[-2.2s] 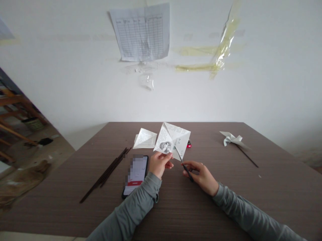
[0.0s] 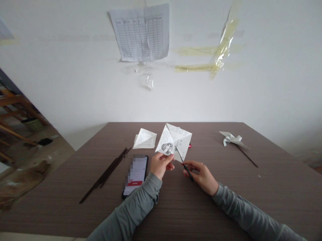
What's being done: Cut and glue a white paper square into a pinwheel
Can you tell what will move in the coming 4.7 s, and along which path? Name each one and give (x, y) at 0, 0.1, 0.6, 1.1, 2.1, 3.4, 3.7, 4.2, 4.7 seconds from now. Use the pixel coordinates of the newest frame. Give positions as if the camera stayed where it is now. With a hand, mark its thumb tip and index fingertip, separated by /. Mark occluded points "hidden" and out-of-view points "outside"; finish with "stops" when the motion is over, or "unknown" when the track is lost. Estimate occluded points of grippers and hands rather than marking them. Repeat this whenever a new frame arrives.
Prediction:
white printed paper square with portrait: (174, 142) (174, 142) (174, 142) (174, 142) (169, 148) (182, 155) stops
black-handled scissors: (184, 165) (184, 165) (184, 164) (184, 166) (194, 169) (197, 157) (199, 153) stops
left hand: (179, 153)/(171, 156) (179, 153)/(171, 156) (178, 153)/(171, 156) (177, 152)/(171, 156) (174, 151)/(167, 154) (179, 157)/(172, 163) (174, 152)/(173, 161) (177, 159)/(173, 161) (176, 159)/(172, 162)
right hand: (179, 170)/(179, 168) (180, 170)/(179, 168) (179, 171)/(179, 168) (178, 172)/(179, 168) (188, 174)/(186, 167) (194, 160)/(193, 154) stops

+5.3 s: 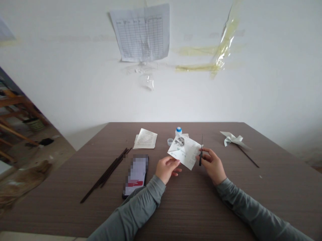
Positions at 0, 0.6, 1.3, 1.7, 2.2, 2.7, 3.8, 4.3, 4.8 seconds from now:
white printed paper square with portrait: (184, 151) (181, 151) (176, 146) (169, 141) (167, 140) (165, 140) stops
black-handled scissors: (201, 153) (198, 154) (197, 155) (196, 162) (190, 165) (187, 169) stops
left hand: (183, 159)/(178, 161) (184, 164)/(180, 160) (175, 158)/(174, 157) (171, 154)/(168, 153) (171, 153)/(166, 153) stops
right hand: (193, 155)/(198, 151) (190, 156)/(195, 152) (193, 158)/(193, 153) (191, 162)/(189, 157) (186, 169)/(183, 165) (184, 175)/(181, 170) stops

